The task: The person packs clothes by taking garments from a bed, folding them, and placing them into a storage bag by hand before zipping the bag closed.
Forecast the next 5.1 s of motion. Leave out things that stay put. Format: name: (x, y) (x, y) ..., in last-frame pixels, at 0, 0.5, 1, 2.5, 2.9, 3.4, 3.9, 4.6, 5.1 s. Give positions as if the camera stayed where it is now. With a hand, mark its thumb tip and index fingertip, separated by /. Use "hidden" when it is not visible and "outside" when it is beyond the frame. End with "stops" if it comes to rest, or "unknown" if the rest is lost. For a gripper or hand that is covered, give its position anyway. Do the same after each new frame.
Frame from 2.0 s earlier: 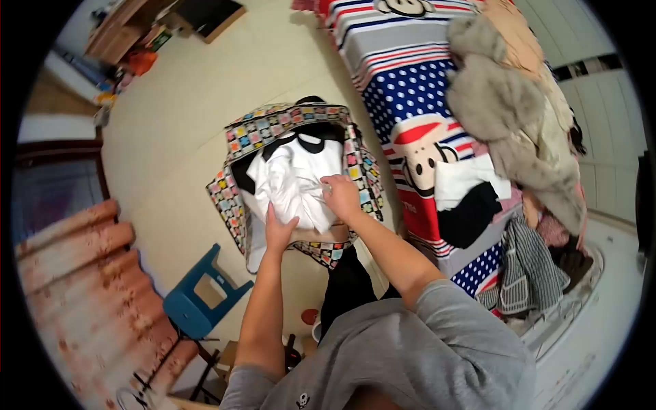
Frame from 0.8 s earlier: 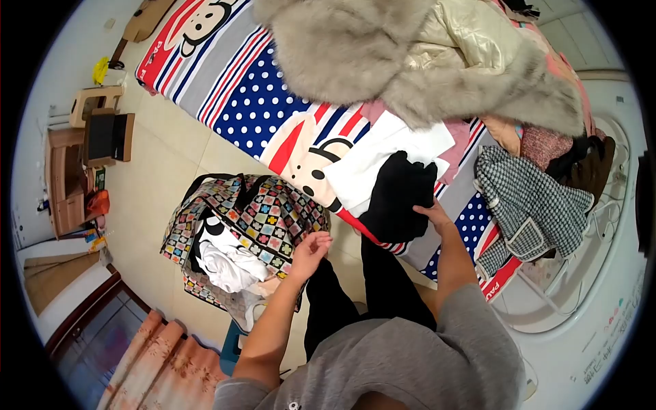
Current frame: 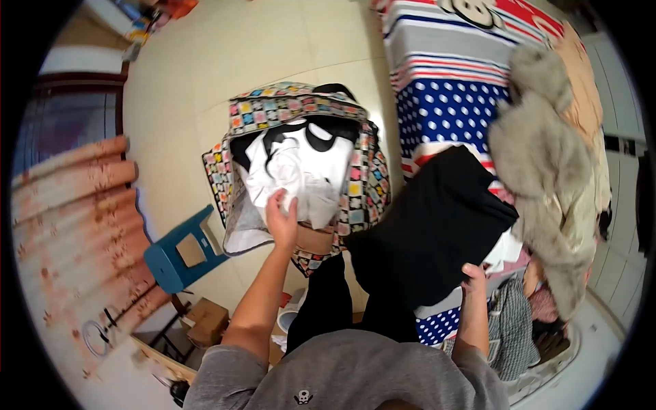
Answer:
floral checkered storage bag: (297, 176) (309, 170) (308, 167) (314, 157) stops
white T-shirt with black collar: (299, 172) (299, 172) (299, 172) (323, 157) (331, 164) (324, 146) stops
black folded garment: (433, 225) (227, 175) (235, 169) (261, 138) stops
white and pink garment bundle: (504, 246) (504, 246) (504, 246) (504, 246) (481, 236) (511, 246) (473, 243) (382, 352) (300, 348)
left hand: (294, 201)/(282, 192) (229, 165)/(205, 148) (214, 152)/(210, 151) (318, 183)/(306, 158) (354, 167)/(351, 154) (450, 241)/(448, 233) (412, 185)/(413, 195) (254, 319)/(286, 266) (220, 283)/(243, 260)
right hand: (462, 269)/(458, 240) (248, 184)/(254, 171) (246, 166)/(253, 161) (367, 186)/(369, 175) (488, 260)/(480, 259) (506, 253)/(500, 244) (449, 298)/(461, 264) (431, 394)/(421, 359) (391, 395)/(372, 382)

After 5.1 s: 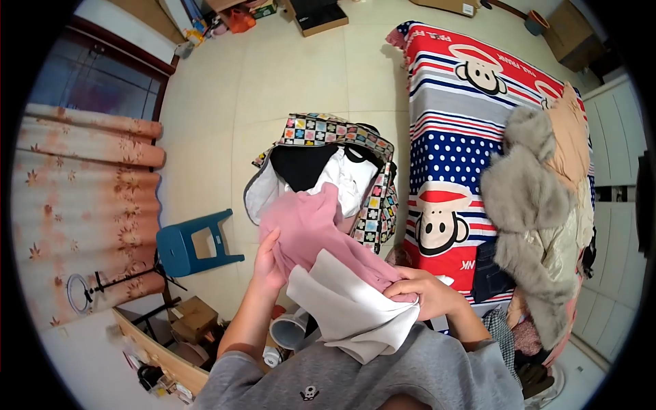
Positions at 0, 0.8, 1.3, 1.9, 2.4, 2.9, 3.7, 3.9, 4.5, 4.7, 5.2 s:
floral checkered storage bag: (328, 174) (329, 186) (330, 196) (346, 185) (344, 194) (345, 200) (329, 193) (317, 180) (320, 188) (329, 186) (359, 222)
white and pink garment bundle: (333, 272) (303, 185) (326, 188) (324, 185) (318, 190) stops
dark blue jeans: (490, 275) (490, 275) (490, 275) (490, 275) (490, 275) (487, 273) (447, 246) (368, 205) (311, 187) (312, 189) (332, 210)
left hand: (277, 229)/(294, 220) (314, 211)/(316, 185) (338, 191)/(347, 171) (345, 217)/(331, 205) (344, 270)/(340, 265) (336, 279)/(334, 269) (293, 260)/(295, 258) (288, 259)/(290, 258) (288, 259)/(292, 260) (293, 256)/(294, 257) (341, 278)/(338, 274)
right hand: (394, 318)/(383, 297) (351, 228)/(355, 218) (349, 266)/(350, 268) (358, 241)/(355, 238) (475, 291)/(476, 300) (502, 284)/(499, 289) (457, 297)/(450, 263) (402, 249)/(382, 217) (314, 206)/(307, 180) (319, 199)/(314, 185) (433, 307)/(431, 304)

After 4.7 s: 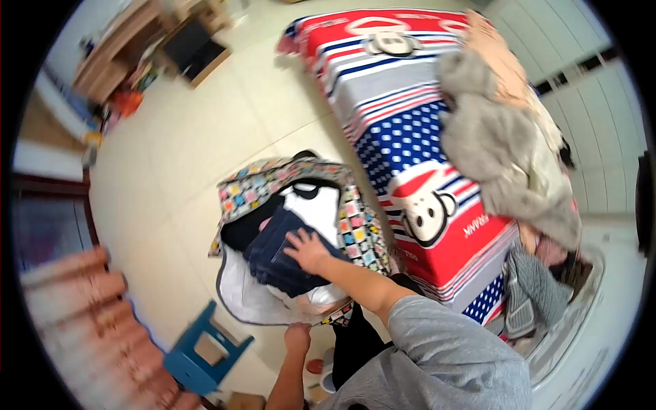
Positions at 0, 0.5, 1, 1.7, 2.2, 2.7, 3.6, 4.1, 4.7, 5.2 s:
floral checkered storage bag: (299, 238) (359, 262) (474, 287) stops
houndstooth jacket: (533, 292) (533, 292) (541, 301) (532, 304) (522, 291) (515, 255) (570, 197) stops
pink speckled knit garment: (551, 251) (551, 251) (551, 251) (551, 251) (551, 251) (551, 251) (551, 251) (555, 260) (577, 296) (571, 285)
left hand: (309, 328)/(310, 328) (369, 321)/(363, 318) (486, 295)/(481, 291) (503, 291)/(503, 290) (576, 324)/(576, 318) (597, 276)/(599, 266) (510, 284)/(508, 277) (470, 314)/(465, 309) (493, 304)/(489, 298) (477, 310)/(473, 304)
right hand: (301, 261)/(287, 249) (467, 290)/(462, 287) (546, 324)/(543, 335) (544, 352)/(542, 340) (523, 328)/(537, 304) (567, 292)/(565, 284) (534, 275)/(536, 278) (546, 255)/(546, 258) (575, 316)/(576, 314) (564, 302)/(562, 300)

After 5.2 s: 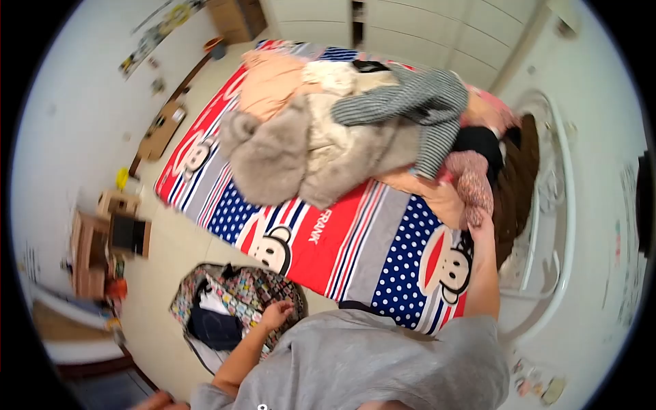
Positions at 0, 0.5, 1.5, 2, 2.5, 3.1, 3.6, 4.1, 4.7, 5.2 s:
floral checkered storage bag: (234, 313) (234, 313) (235, 312) (230, 311) (232, 312) (234, 309) (232, 314) (178, 330) (148, 360) (109, 307)
pink speckled knit garment: (472, 182) (419, 181) hidden hidden hidden hidden (432, 166) stops
left hand: (292, 310)/(292, 306) (277, 344)/(277, 341) (233, 373)/(237, 375) (231, 364)/(229, 362) (221, 361)/(224, 360) (215, 336)/(224, 341) (205, 356)/(214, 356) (127, 366)/(135, 365) (114, 393)/(123, 396) (83, 327)/(88, 329)
right hand: (479, 208)/(478, 206) (364, 196)/(363, 198) (216, 306)/(220, 302) (196, 284)/(189, 280) (189, 274)/(188, 270) (196, 283)/(200, 281) (206, 275)/(210, 278) (162, 315)/(165, 318) (139, 359)/(146, 366) (106, 279)/(113, 288)

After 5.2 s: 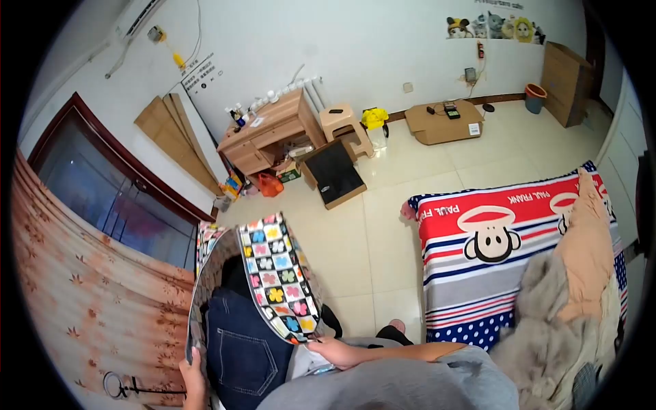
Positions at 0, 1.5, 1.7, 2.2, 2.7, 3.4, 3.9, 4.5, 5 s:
floral checkered storage bag: (256, 307) (439, 72) (480, 66) (526, 66) (587, 79) (608, 82) (614, 87) (621, 100) (623, 100)
left hand: (193, 346)/(201, 348) (398, 46)/(397, 54) (448, 39)/(445, 46) (503, 39)/(500, 44) (577, 46)/(576, 49) (609, 67)/(607, 70) unknown
right hand: (305, 342)/(302, 348) (433, 90)/(427, 95) (473, 79)/(468, 82) (521, 75)/(517, 75) (576, 91)/(574, 91) (590, 82)/(588, 82) (589, 83)/(588, 84) (593, 84)/(591, 87) (593, 87)/(590, 90)

